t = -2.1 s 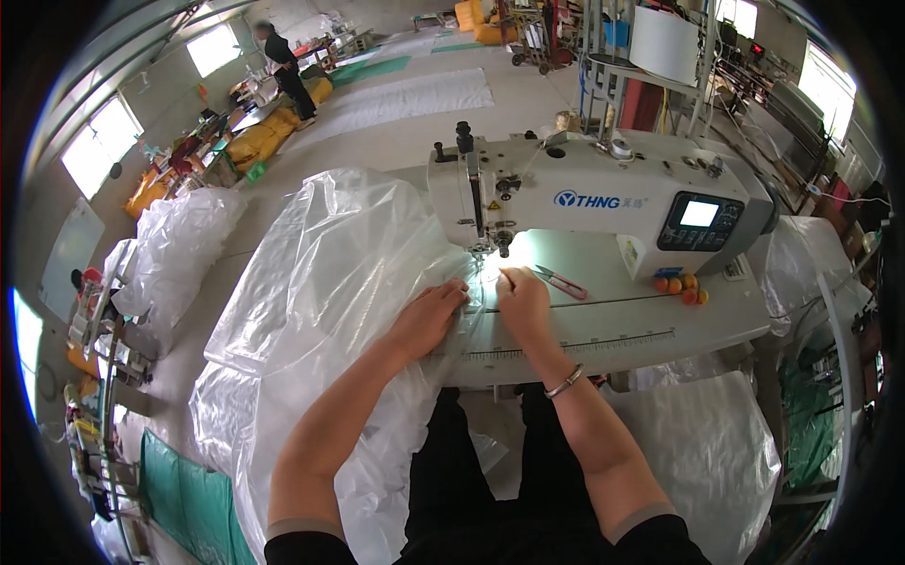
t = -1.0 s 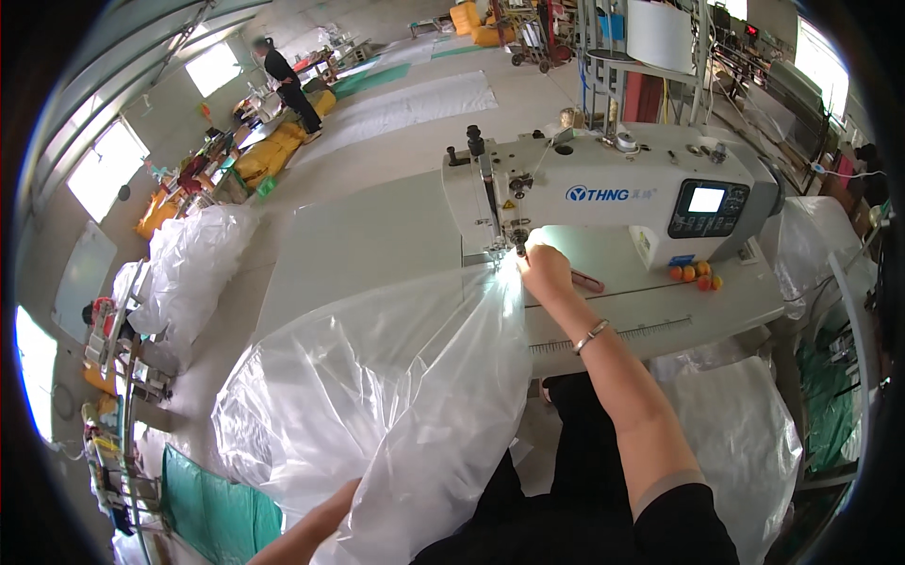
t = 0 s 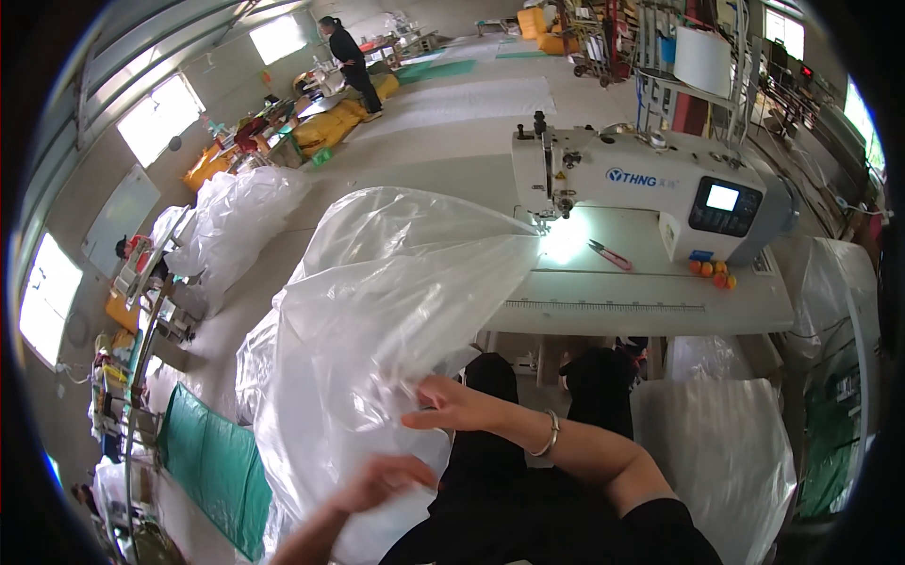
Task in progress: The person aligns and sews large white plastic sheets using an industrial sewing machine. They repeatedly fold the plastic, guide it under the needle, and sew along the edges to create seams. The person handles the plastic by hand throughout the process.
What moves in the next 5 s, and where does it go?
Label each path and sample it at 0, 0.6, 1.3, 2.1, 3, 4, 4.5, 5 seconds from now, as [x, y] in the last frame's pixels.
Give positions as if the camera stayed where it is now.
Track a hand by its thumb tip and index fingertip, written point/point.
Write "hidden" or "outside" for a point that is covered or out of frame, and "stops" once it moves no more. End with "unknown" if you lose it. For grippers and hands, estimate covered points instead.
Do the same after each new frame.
large translucent white plastic sheet: [375, 346] [327, 328] [363, 343] [386, 330] [389, 352] [407, 360] [408, 350] [413, 336]
left hand: [408, 465]/[420, 460] [258, 356]/[246, 342] [319, 382]/[319, 358] [494, 391]/[500, 370] [372, 359]/[377, 365] [413, 424]/[403, 422] [537, 280]/[539, 259] [541, 255]/[541, 247]
right hand: [402, 422]/[398, 398] [433, 363]/[450, 333] [488, 371]/[477, 375] [554, 240]/[556, 243] [514, 398]/[514, 390] [548, 378]/[555, 376] [530, 363]/[526, 362] [558, 266]/[566, 283]

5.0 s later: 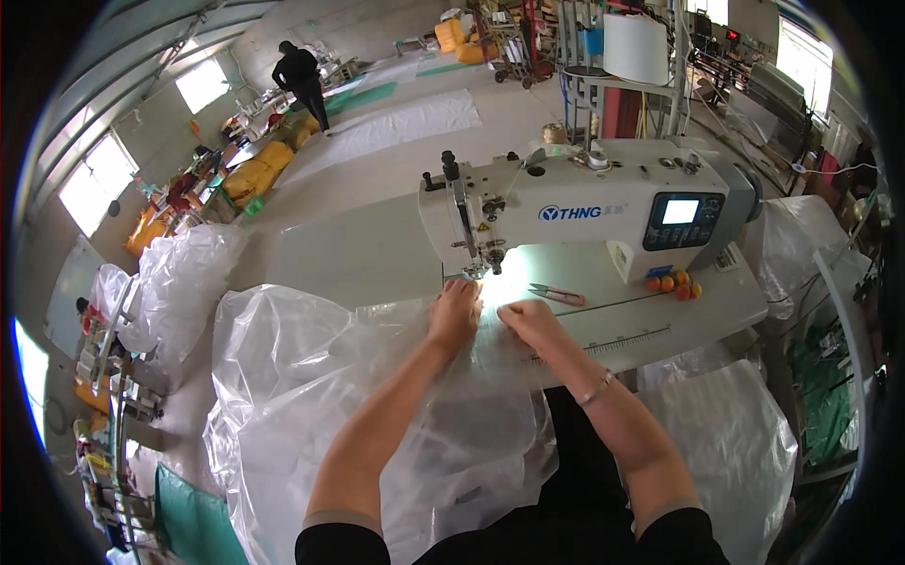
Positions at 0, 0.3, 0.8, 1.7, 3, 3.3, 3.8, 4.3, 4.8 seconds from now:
right hand: [499, 313]/[512, 330] [496, 280]/[502, 291] [496, 291]/[495, 288] [492, 305]/[491, 304] [491, 308]/[487, 297] [491, 307]/[490, 302] [528, 394]/[525, 381] [494, 317]/[499, 312] [491, 341]/[491, 327]

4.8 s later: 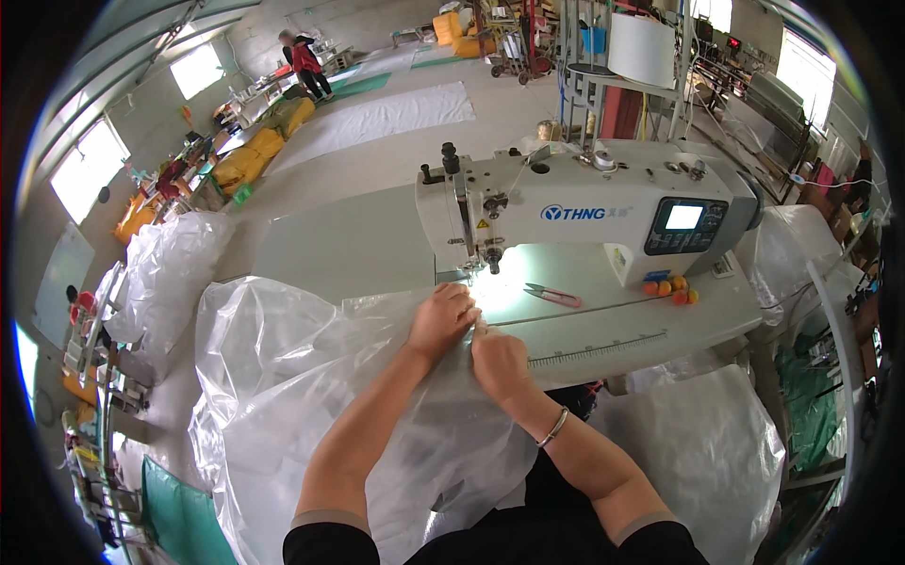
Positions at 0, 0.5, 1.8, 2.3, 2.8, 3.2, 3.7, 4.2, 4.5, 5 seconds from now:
large translucent white plastic sheet: [346, 410] [352, 409] [318, 444] [337, 453] [340, 453] [339, 454] [334, 442] [329, 430] [328, 419] [327, 402]
left hand: [477, 312]/[471, 305] [466, 380]/[465, 340] [274, 499]/[272, 467] [447, 516]/[440, 487] [458, 502]/[459, 484] [473, 503]/[473, 500] [490, 512]/[486, 508] [482, 511]/[479, 510] [482, 493]/[481, 489] [449, 494]/[432, 480]
right hand: [483, 341]/[484, 325] [470, 310]/[474, 305] [401, 563]/[381, 561] outside [488, 499]/[498, 492] [470, 530]/[477, 523] [445, 466]/[433, 449] [483, 319]/[485, 313] [489, 391]/[491, 372] [485, 360]/[487, 350]

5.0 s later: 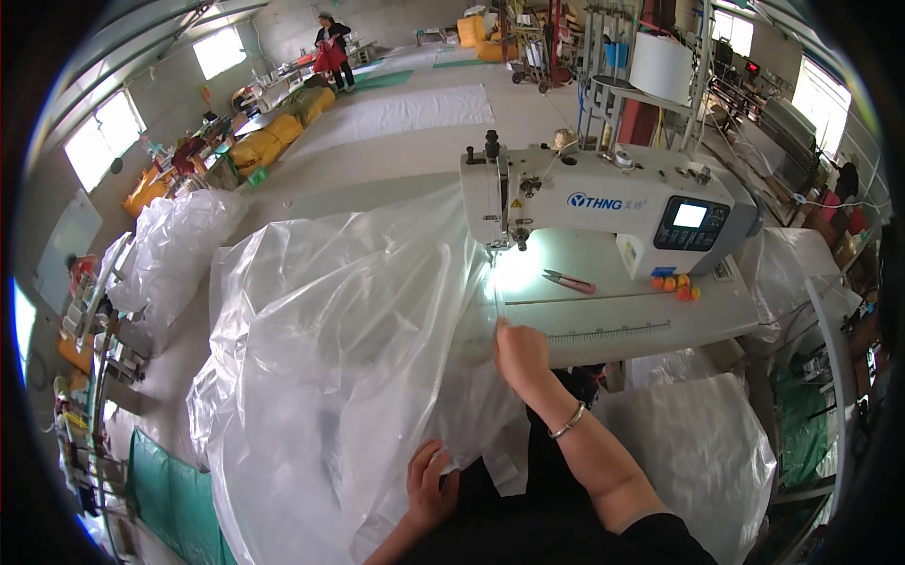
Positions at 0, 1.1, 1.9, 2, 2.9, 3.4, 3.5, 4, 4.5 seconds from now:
large translucent white plastic sheet: [346, 367] [326, 371] [321, 394] [326, 396] [339, 417] [338, 417] [336, 420] [344, 404] [341, 378]
left hand: [459, 467]/[446, 449] [308, 482]/[292, 466] [435, 501]/[431, 491] [417, 504]/[419, 499] [465, 491]/[468, 474] [453, 479]/[454, 484] [460, 479]/[459, 480] [494, 495]/[499, 483] [487, 465]/[490, 456]
right hand: [503, 339]/[505, 330] [441, 413]/[438, 405] [453, 532]/[441, 517] [467, 448]/[463, 424] [495, 481]/[499, 476] [485, 472]/[479, 460] [492, 410]/[488, 402] [511, 354]/[514, 356] [504, 344]/[508, 338]

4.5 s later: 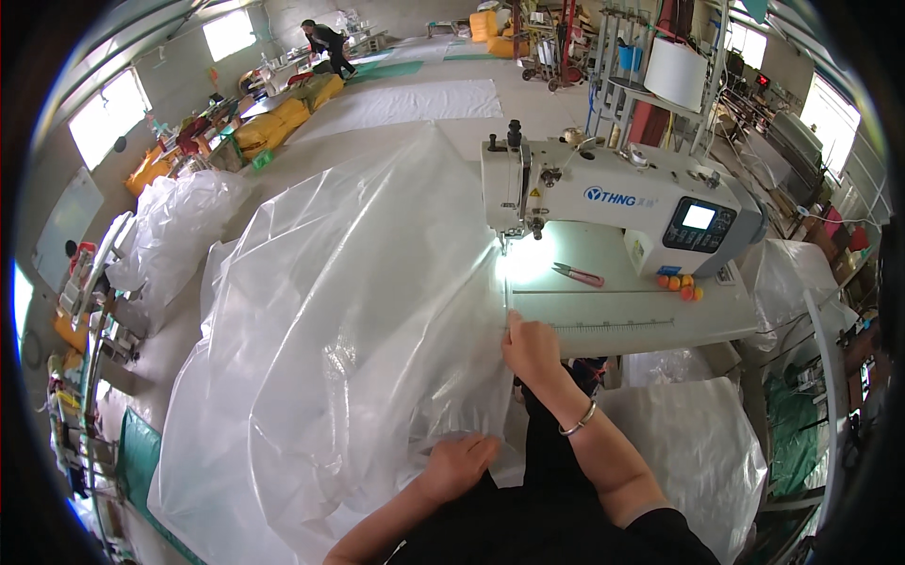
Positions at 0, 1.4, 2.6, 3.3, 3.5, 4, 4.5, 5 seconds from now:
large translucent white plastic sheet: [346, 360] [332, 341] [327, 321] [338, 323] [327, 320] [332, 366] [321, 367] [276, 354]
left hand: [491, 454]/[495, 445] [511, 326]/[520, 308] [492, 265]/[492, 249] [341, 203]/[363, 175] [271, 318]/[290, 297] [309, 463]/[315, 442] [258, 468]/[249, 455] [487, 492]/[489, 458]
right hand: [511, 334]/[515, 327] [517, 325]/[520, 324] [510, 287]/[506, 269] [511, 270]/[517, 274] [506, 269]/[513, 272] [519, 254]/[526, 261] [424, 410]/[416, 401] [301, 393]/[304, 394]

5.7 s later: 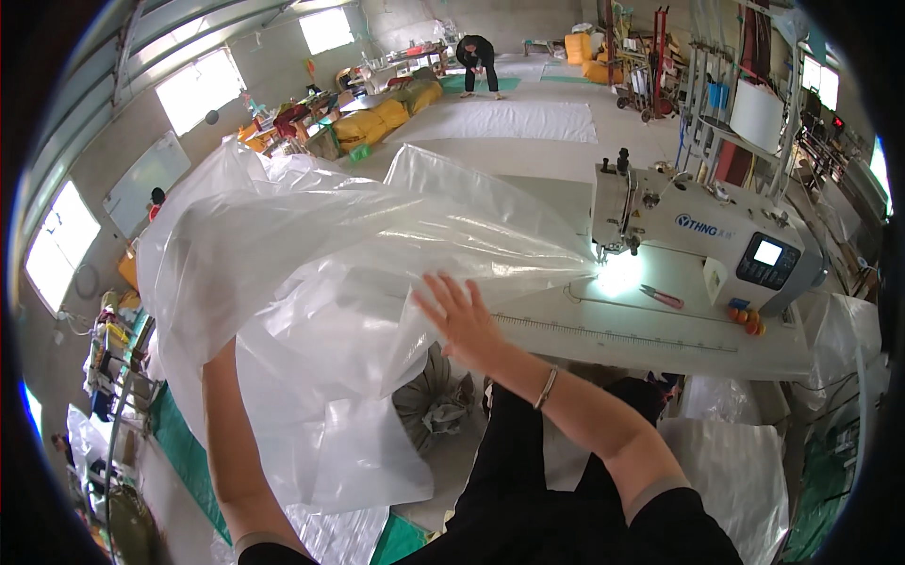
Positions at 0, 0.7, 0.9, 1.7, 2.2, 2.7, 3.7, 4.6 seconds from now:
large translucent white plastic sheet: [325, 297] [383, 334] [373, 333] [397, 316] [411, 332] [419, 357] [419, 354] [427, 339]
left hand: [218, 273]/[211, 271] [309, 401]/[300, 402] [413, 464]/[403, 463] [435, 370]/[446, 329] [420, 431]/[417, 442] [437, 454]/[433, 469] [599, 397]/[603, 372] [595, 287]/[598, 279]
right hand: [445, 349]/[417, 291] [484, 508]/[485, 500] [535, 423]/[527, 414] [608, 266]/[613, 270] [546, 410]/[541, 414] [575, 446]/[582, 448] [566, 405]/[561, 391] [604, 367]/[602, 362]

